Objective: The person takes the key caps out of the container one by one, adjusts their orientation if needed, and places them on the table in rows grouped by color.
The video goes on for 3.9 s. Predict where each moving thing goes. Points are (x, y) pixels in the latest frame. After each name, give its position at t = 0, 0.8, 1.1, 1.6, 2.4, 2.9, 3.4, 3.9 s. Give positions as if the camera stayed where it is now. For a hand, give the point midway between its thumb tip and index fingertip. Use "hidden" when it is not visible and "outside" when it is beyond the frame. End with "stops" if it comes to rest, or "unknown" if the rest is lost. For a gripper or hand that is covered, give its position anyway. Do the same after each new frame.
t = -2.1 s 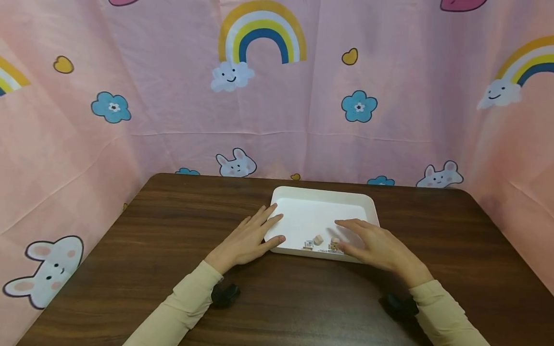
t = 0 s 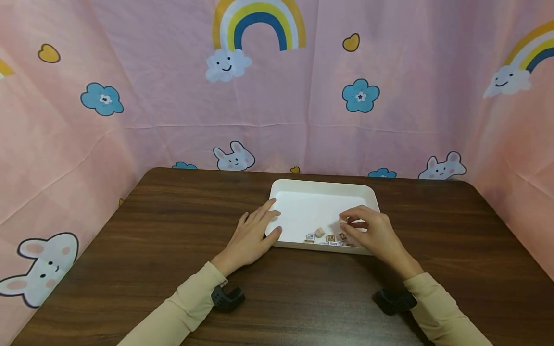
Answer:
beige keycap: (343, 222) (305, 241) (300, 247) (291, 256) (288, 263) (282, 263) stops
right hand: (332, 223) (295, 243) (290, 248) (284, 262) (279, 266) (272, 263) (274, 264) (279, 254)

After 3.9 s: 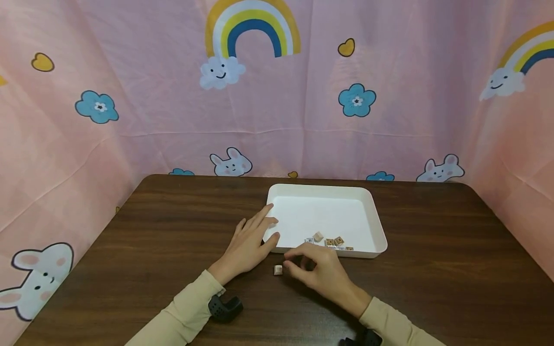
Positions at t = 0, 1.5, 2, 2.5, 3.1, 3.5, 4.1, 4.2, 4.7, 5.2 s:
right hand: (276, 261) (312, 231) (310, 232) (310, 233) (311, 235) (311, 235) (311, 238) (311, 238) (316, 235) (314, 232)

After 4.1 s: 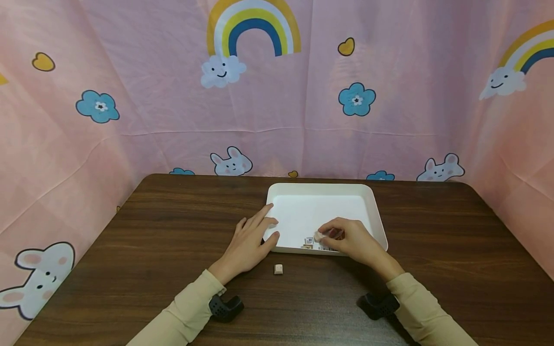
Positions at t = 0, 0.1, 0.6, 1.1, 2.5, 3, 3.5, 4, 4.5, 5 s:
beige keycap: (319, 235) (319, 236) (324, 232) (326, 229) (314, 237) (308, 252) (301, 264) (297, 269) stops
right hand: (311, 237) (311, 237) (316, 234) (314, 231) (305, 239) (300, 252) (291, 266) (287, 270) stops

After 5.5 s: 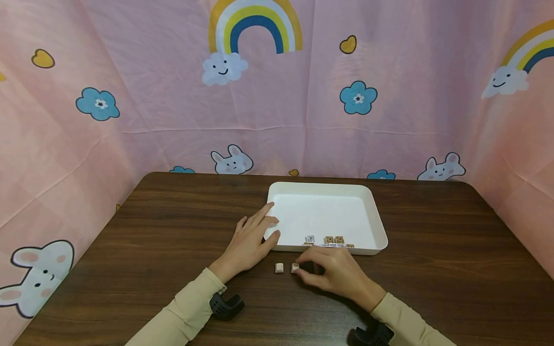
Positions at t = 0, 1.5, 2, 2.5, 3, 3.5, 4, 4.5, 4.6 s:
right hand: (288, 267) (310, 238) (310, 239) (311, 241) (311, 240) (310, 245) (313, 247) (313, 244) (313, 242)

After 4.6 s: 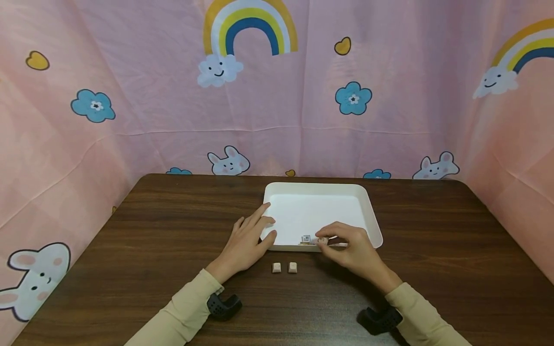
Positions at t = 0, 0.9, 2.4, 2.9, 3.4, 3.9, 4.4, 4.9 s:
beige keycap: (323, 241) (322, 244) (316, 244) (310, 262) (311, 268) stops
right hand: (309, 241) (307, 246) (306, 245) (299, 263) (298, 268) (299, 268) (299, 267) (308, 255)

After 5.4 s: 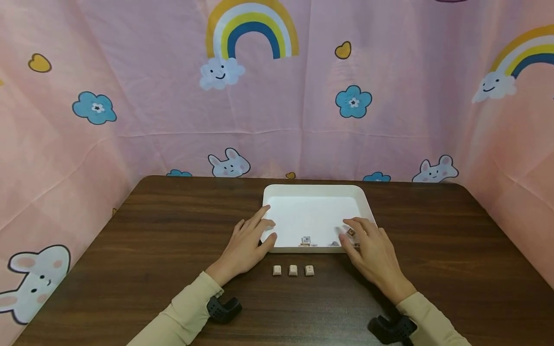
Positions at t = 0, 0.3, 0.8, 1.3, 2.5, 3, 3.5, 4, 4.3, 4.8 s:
beige keycap: (351, 232) (352, 235) (355, 240) (350, 229) (340, 242) (336, 241) (334, 242) (334, 250) (333, 258) (330, 261)
right hand: (333, 229) (332, 235) (335, 237) (338, 229) (328, 241) (323, 241) (323, 242) (323, 250) (321, 258) (317, 261)

